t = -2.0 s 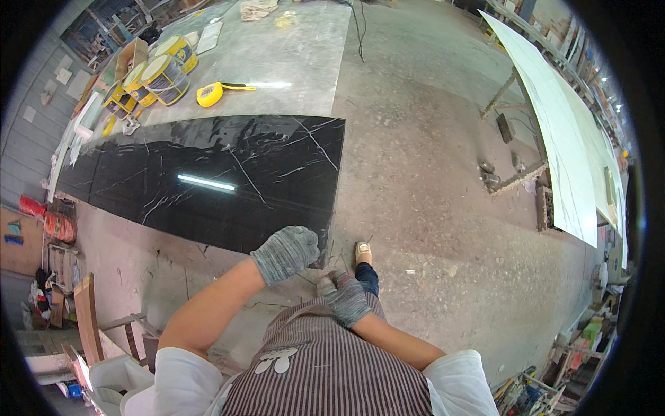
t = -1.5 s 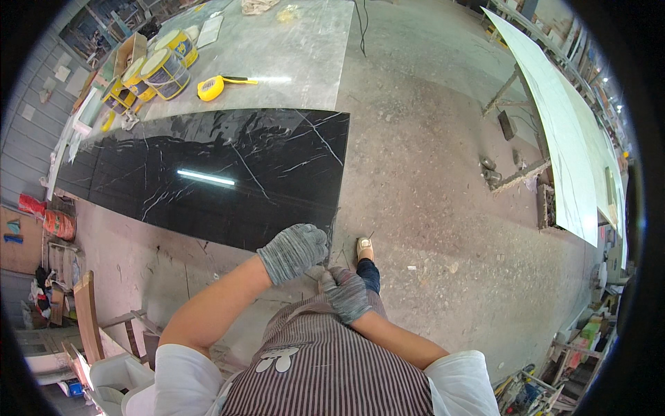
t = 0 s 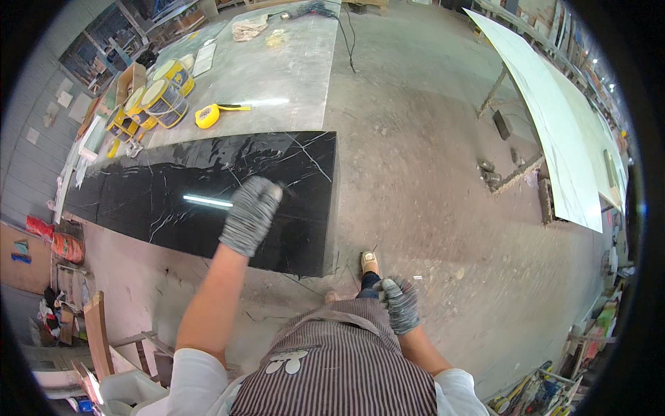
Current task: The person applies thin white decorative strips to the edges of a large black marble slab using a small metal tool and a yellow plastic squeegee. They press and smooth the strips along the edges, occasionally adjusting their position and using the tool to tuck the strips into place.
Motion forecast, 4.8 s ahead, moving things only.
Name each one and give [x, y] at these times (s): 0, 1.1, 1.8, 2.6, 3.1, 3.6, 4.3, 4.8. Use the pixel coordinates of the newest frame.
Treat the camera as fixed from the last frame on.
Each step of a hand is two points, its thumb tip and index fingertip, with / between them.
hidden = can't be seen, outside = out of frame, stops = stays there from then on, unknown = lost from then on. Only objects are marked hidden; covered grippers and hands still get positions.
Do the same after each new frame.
thin metal scraper blade: hidden [374, 174] [391, 147] [326, 147] [323, 152] [321, 173] [316, 218] [312, 253]
left hand: [283, 193]/[279, 197] [352, 171]/[353, 170] [362, 167]/[355, 152] [326, 137]/[320, 137] [322, 143]/[317, 142] [321, 165]/[317, 166] [314, 214]/[311, 214] [310, 253]/[306, 253]
right hand: [385, 278]/[377, 287] [379, 190]/[371, 199] [391, 162]/[382, 171] [325, 156]/[325, 155] [321, 161]/[322, 161] [321, 181]/[321, 180] [317, 225]/[319, 223] [313, 259]/[315, 254]

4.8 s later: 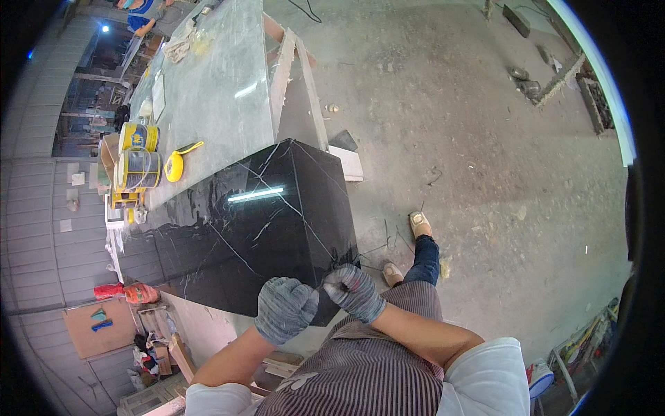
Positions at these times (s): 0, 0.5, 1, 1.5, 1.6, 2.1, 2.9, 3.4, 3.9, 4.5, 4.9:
thin metal scraper blade: [319, 287] [326, 316] [331, 314] [299, 314] [295, 316] [281, 316] [279, 327] [326, 330] [321, 341] [312, 344] [398, 325]
left hand: [313, 293]/[307, 295] [319, 323]/[313, 326] [325, 328]/[320, 327] [287, 326]/[284, 330] [283, 330]/[279, 333] [272, 330]/[270, 332] [274, 338]/[276, 339] [313, 342]/[309, 334] [316, 354]/[309, 345] [298, 355]/[298, 348] [395, 337]/[390, 332]
right hand: [326, 288]/[327, 282] [331, 308]/[332, 303] [337, 309]/[333, 301] [343, 273]/[345, 268] [364, 247]/[366, 243] [513, 272]/[518, 266] [519, 217]/[522, 208] [342, 344]/[337, 316] [328, 356]/[328, 337] [334, 351]/[337, 327] [397, 326]/[397, 314]

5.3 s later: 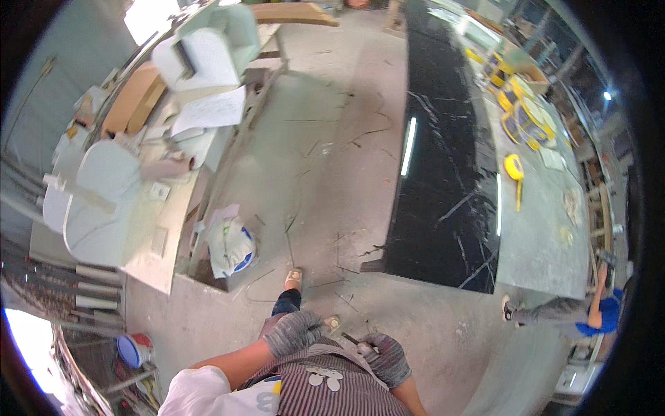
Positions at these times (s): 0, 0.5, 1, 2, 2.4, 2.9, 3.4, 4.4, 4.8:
thin metal scraper blade: [350, 339] hidden hidden [188, 222] hidden hidden hidden [349, 289] hidden
bucket covered with a white sack: [232, 248] [232, 248] [232, 248] [237, 248] [272, 265] [288, 305] hidden hidden hidden
left hand: [319, 332]/[314, 332] [304, 338]/[304, 334] [230, 265]/[226, 257] [187, 241]/[189, 238] [187, 238]/[188, 231] [183, 237]/[184, 232] [187, 225]/[184, 222] [352, 281]/[346, 274] [372, 297]/[372, 304]
right hand: [359, 346]/[360, 341] [316, 343]/[316, 339] [290, 306]/[294, 310] [248, 262]/[261, 260] [290, 282]/[300, 276] [298, 320]/[308, 310] [297, 306]/[304, 301] [354, 296]/[360, 288] [354, 314]/[357, 309]

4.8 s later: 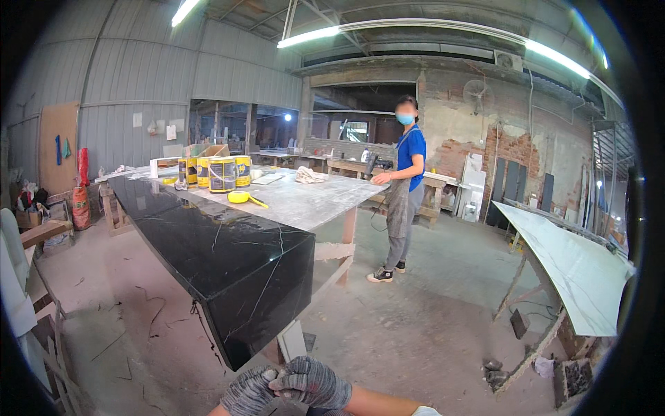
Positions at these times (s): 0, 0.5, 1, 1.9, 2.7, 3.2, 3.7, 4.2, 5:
thin metal scraper blade: hidden hidden hidden [191, 281] [201, 286] [199, 285] [204, 287] [207, 293] [204, 297]
dangling black adhesive strip: [195, 310] [195, 310] [195, 310] [195, 310] [195, 310] hidden hidden hidden [213, 315]
left hand: [269, 367]/[280, 372] [203, 344]/[211, 345] [187, 300]/[186, 277] [186, 303]/[179, 292] [203, 295]/[201, 289] [201, 293]/[196, 292] [207, 295]/[200, 299] [210, 303]/[206, 300] [221, 316]/[214, 305]
right hand: [281, 393]/[270, 382] [316, 358]/[315, 353] [297, 355]/[295, 350] [204, 274]/[200, 267] [191, 274]/[200, 272] [193, 278]/[205, 273] [199, 279]/[208, 276] [204, 286]/[210, 283] [213, 289]/[220, 286]

